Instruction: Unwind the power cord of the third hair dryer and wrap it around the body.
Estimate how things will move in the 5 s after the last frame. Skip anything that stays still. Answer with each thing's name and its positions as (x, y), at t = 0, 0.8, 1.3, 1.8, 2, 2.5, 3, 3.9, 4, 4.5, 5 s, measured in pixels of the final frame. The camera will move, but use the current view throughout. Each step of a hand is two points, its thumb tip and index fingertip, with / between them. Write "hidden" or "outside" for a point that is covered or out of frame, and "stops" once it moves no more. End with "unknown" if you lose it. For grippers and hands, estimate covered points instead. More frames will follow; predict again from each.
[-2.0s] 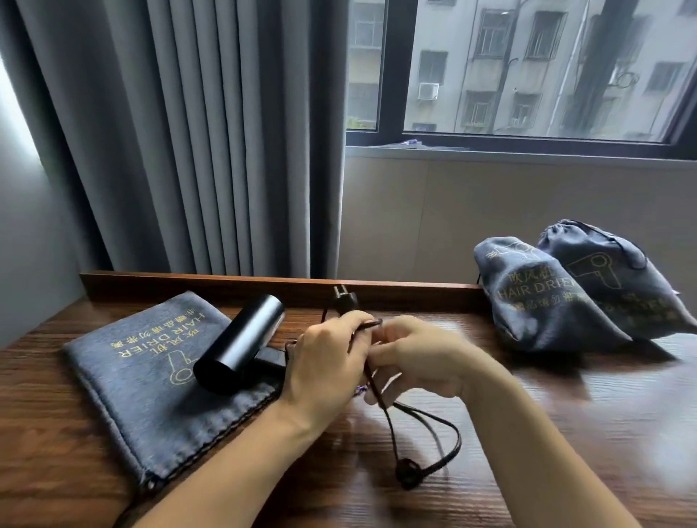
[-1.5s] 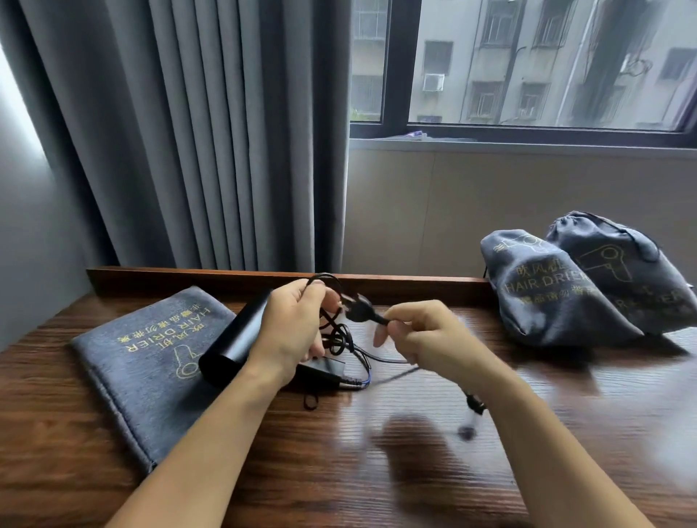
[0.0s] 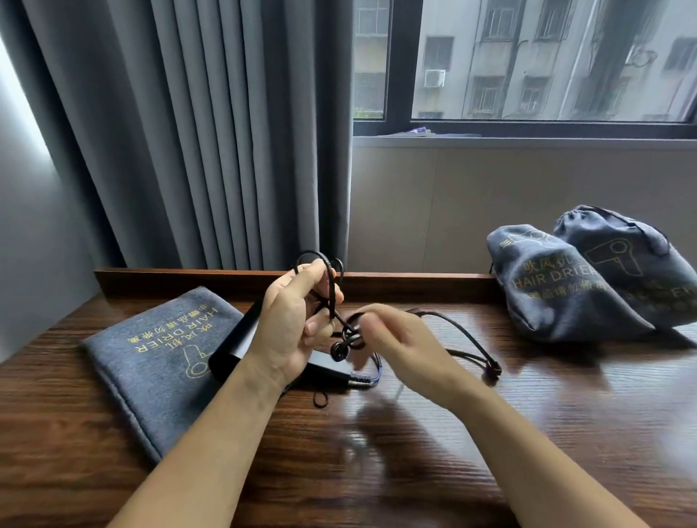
black power cord with plug: (346, 332) (324, 279) (374, 335) (358, 330) (358, 329) (361, 339) (377, 351) (375, 341) (376, 338) (372, 328) (381, 335)
left hand: (323, 266)/(331, 278) (147, 291)/(154, 297) (294, 399)/(294, 415) (360, 307)/(362, 293) (353, 296)/(351, 294) (351, 290)/(365, 308) (376, 333)/(371, 318) (347, 368)/(361, 361) (358, 379)/(386, 360) (368, 339)/(365, 327) (359, 403)/(355, 386)
right hand: (357, 320)/(348, 341) (476, 263)/(475, 269) (394, 282)/(379, 260) (370, 304)/(374, 283) (381, 296)/(395, 290) (363, 311)/(364, 311) (369, 309)/(389, 323) (393, 298)/(409, 309) (388, 303)/(404, 316) (383, 302)/(398, 317) (407, 289)/(416, 305)

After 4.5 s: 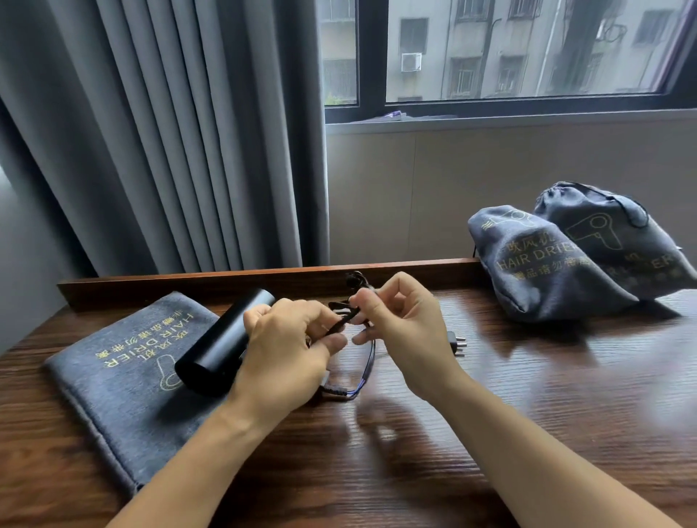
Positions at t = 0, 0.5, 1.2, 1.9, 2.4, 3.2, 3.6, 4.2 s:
black power cord with plug: (351, 324) (361, 331) (345, 370) (372, 331) (356, 365) (368, 312) (365, 315) (391, 312)
left hand: (348, 335)/(344, 324) (341, 404)/(336, 387) (337, 302)/(329, 324) (340, 386)/(353, 353) (342, 325)/(348, 327) (384, 376)/(384, 388) (395, 365)/(400, 375) (382, 340)/(384, 357)
right hand: (361, 296)/(377, 311) (386, 281)/(396, 297) (336, 325)/(357, 332) (417, 262)/(421, 278) (351, 299)/(368, 307) (421, 248)/(417, 264) (429, 232)/(424, 255) (467, 223)/(479, 249)

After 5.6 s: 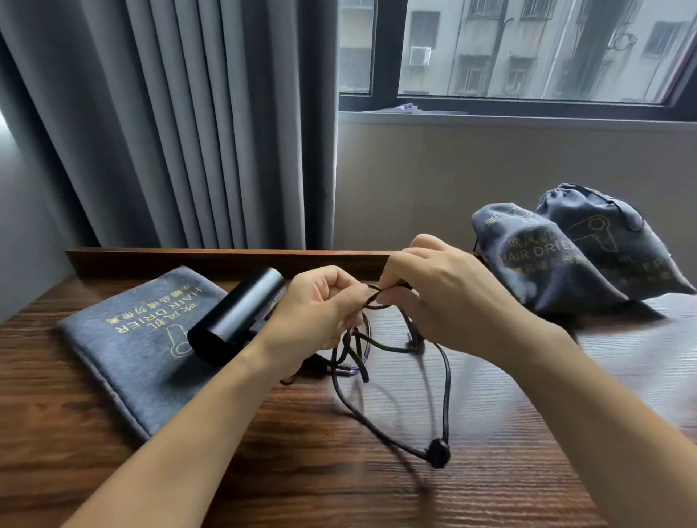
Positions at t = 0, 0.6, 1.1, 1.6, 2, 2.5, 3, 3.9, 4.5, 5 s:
black power cord with plug: (365, 346) (367, 335) (360, 300) (358, 297) (352, 297) (416, 356) (343, 319) (355, 311) (358, 308) (372, 325)
left hand: (364, 288)/(358, 298) (350, 286)/(348, 299) (327, 272)/(328, 290) (312, 272)/(330, 277) (306, 250)/(318, 258) (361, 283)/(362, 288) (304, 275)/(316, 279) (309, 253)/(333, 251) (312, 250)/(340, 248) (331, 264)/(364, 260)
right hand: (383, 287)/(391, 286) (383, 269)/(380, 306) (424, 253)/(402, 271) (485, 236)/(447, 234) (495, 254)/(476, 288) (369, 320)/(368, 340) (429, 238)/(409, 266) (434, 277)/(428, 298) (364, 283)/(361, 271) (362, 295)/(365, 293)

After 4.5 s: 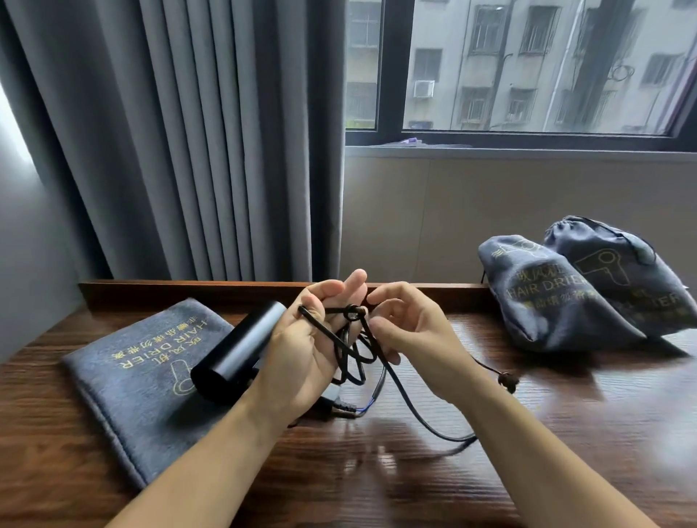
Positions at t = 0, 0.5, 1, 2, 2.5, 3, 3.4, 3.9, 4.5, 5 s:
black power cord with plug: (364, 348) (378, 366) (365, 373) (377, 365) (382, 369) (374, 378) (376, 370) (375, 368) (374, 366) (368, 361)
left hand: (317, 288)/(346, 287) (336, 302)/(369, 298) (373, 344)/(367, 337) (362, 322)/(364, 341) (363, 325)/(362, 344) (355, 335)/(352, 348) (353, 338)/(352, 359) (348, 359)/(347, 349) (330, 290)/(356, 319) (292, 272)/(323, 279)
right hand: (370, 321)/(366, 309) (368, 333)/(371, 331) (374, 336)/(382, 340) (383, 318)/(386, 335) (386, 330)/(388, 342) (367, 343)/(380, 347) (375, 330)/(381, 339) (377, 322)/(376, 339) (388, 330)/(393, 338) (399, 317)/(404, 329)

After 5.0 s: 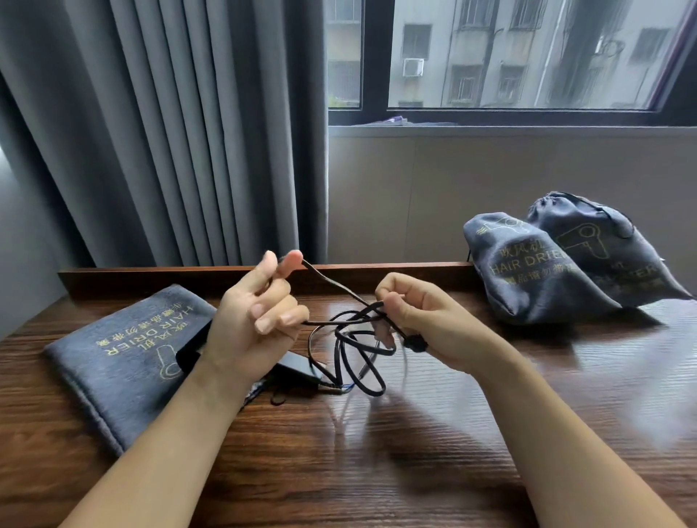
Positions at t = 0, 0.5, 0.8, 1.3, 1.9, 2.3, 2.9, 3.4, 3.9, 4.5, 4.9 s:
black power cord with plug: (351, 337) (361, 335) (364, 333) (362, 319) (351, 311) (352, 299) (346, 328) (348, 334) (333, 324) (346, 338) (348, 373)
left hand: (272, 252)/(303, 258) (267, 257)/(284, 249) (272, 258)/(310, 258) (292, 266)/(318, 268) (283, 262)/(329, 270) (269, 281)/(312, 309) (303, 282)/(311, 267) (340, 309)/(342, 313) (268, 254)/(277, 277) (207, 227)/(216, 247) (293, 212)/(304, 231)
right hand: (380, 293)/(386, 306) (394, 309)/(393, 304) (395, 301)/(399, 298) (401, 285)/(412, 283) (378, 292)/(409, 311) (385, 285)/(425, 308) (374, 310)/(396, 313) (353, 314)/(395, 317) (358, 321)/(380, 324) (388, 297)/(411, 315) (416, 290)/(418, 297)

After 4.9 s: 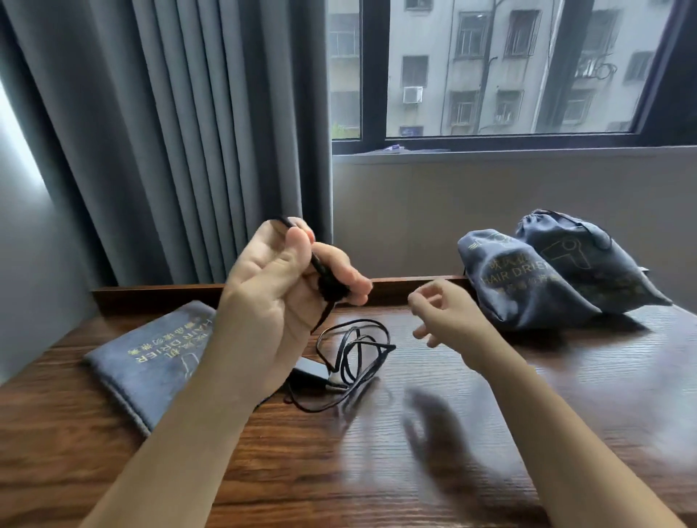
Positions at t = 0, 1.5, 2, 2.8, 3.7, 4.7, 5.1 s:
black hair dryer: (305, 370) (233, 325) (114, 131) outside (263, 46) (360, 180) (392, 181)
black power cord with plug: (348, 354) (402, 342) (335, 372) (440, 258) (482, 378) (486, 411) (481, 399)
left hand: (305, 232)/(313, 246) (301, 354)/(309, 342) (236, 235)/(246, 220) (121, 135)/(136, 110) (289, 185)/(328, 184) unknown
right hand: (412, 299)/(414, 305) (562, 344)/(561, 340) (347, 331)/(342, 307) (472, 269)/(492, 287) (416, 242)/(400, 234) (388, 222)/(397, 170) (408, 215)/(423, 194)

